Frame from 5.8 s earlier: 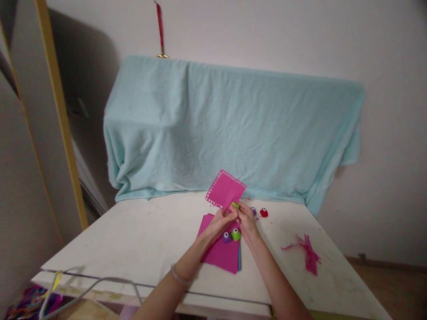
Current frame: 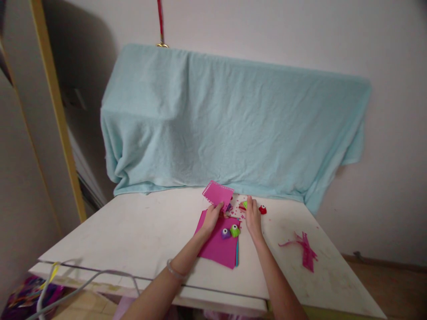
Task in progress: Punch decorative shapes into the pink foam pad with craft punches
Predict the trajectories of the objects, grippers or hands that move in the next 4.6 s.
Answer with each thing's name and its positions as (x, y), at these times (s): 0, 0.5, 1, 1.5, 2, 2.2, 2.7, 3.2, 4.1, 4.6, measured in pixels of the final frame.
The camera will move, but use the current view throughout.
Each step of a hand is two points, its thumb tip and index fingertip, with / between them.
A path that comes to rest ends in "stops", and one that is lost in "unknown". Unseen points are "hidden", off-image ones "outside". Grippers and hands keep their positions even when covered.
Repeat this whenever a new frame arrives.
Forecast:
small pink foam square with punched border: (218, 195) (220, 194) (221, 194) (221, 191) (221, 191) (221, 191) (226, 193) stops
lime green craft punch: (246, 205) (243, 206) (235, 210) (233, 210) stops
right hand: (247, 201)/(244, 203) (243, 198)/(243, 205) (234, 202)/(236, 212) (232, 202)/(234, 210) stops

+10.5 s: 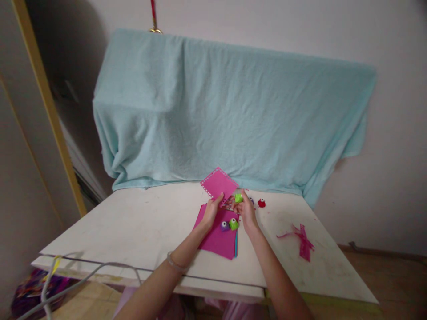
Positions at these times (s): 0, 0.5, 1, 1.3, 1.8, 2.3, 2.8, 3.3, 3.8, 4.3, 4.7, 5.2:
lime green craft punch: (238, 197) (241, 197) (243, 197) (245, 197) (241, 198) (241, 197) (243, 194) (244, 195) stops
right hand: (244, 190)/(234, 201) (247, 190)/(236, 200) (247, 192)/(238, 198) (250, 192)/(241, 197) (246, 193)/(237, 199) (246, 192)/(238, 198) (246, 189)/(242, 192) (247, 190)/(243, 190) stops

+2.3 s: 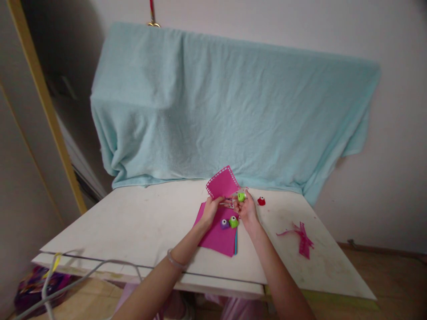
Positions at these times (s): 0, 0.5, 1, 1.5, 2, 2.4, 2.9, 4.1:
right hand: (246, 190)/(238, 196) (246, 187)/(242, 190) (247, 188)/(243, 188) (250, 188)/(246, 188) stops

